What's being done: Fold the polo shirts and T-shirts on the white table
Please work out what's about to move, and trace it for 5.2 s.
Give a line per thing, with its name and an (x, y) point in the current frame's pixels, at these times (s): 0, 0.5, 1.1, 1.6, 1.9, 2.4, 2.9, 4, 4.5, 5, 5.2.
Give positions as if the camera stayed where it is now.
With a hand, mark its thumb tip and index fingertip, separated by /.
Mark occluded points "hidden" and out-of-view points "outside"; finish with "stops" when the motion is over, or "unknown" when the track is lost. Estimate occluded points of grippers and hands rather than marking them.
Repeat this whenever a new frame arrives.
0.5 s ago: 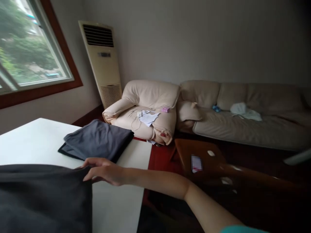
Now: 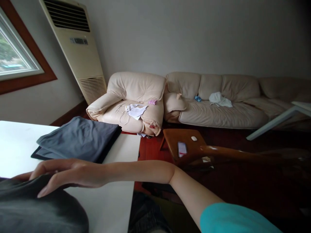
dark grey shirt: (10, 220) (11, 226) outside (47, 125) (67, 130) (85, 142) (74, 141) (75, 139) (86, 139) (85, 138) (84, 137)

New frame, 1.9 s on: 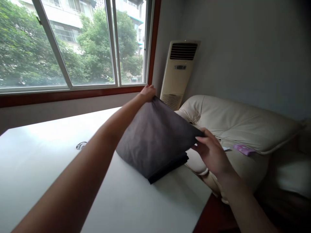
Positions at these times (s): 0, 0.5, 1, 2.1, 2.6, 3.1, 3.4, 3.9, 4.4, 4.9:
dark grey shirt: (155, 137) (154, 149) (152, 146) (155, 146) (157, 149) (158, 148) (159, 148) (161, 146) (159, 147) (157, 146)
left hand: (151, 98)/(154, 97) (141, 127)/(140, 125) unknown
right hand: (195, 138)/(198, 137) (190, 158)/(191, 155) (148, 170)/(147, 168) (152, 171)/(149, 167) (141, 153)/(136, 142) (143, 144)/(137, 136) (152, 137)/(147, 126) (147, 153)/(139, 144) (150, 161)/(137, 149) (150, 174)/(139, 159)

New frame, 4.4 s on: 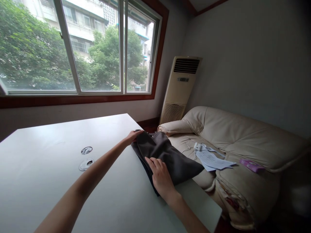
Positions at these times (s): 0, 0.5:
left hand: (143, 130)/(142, 133) (128, 144)/(128, 139)
right hand: (157, 171)/(145, 158) (157, 186)/(145, 169)

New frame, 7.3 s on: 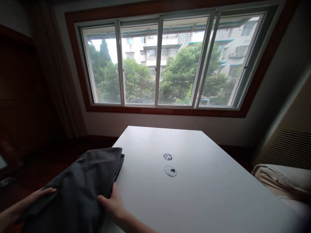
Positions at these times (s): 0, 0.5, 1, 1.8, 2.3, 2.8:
dark grey shirt: (78, 191) (81, 193) (83, 196) (75, 195) (115, 199) (159, 210)
stack of folded navy and black shirts: (118, 168) (121, 170) (117, 178) (97, 210) stops
right hand: (97, 200)/(106, 182) (96, 213)/(105, 190) (92, 218)/(103, 197) (131, 203)/(131, 196) (168, 179)/(162, 177) (193, 188)/(193, 181)

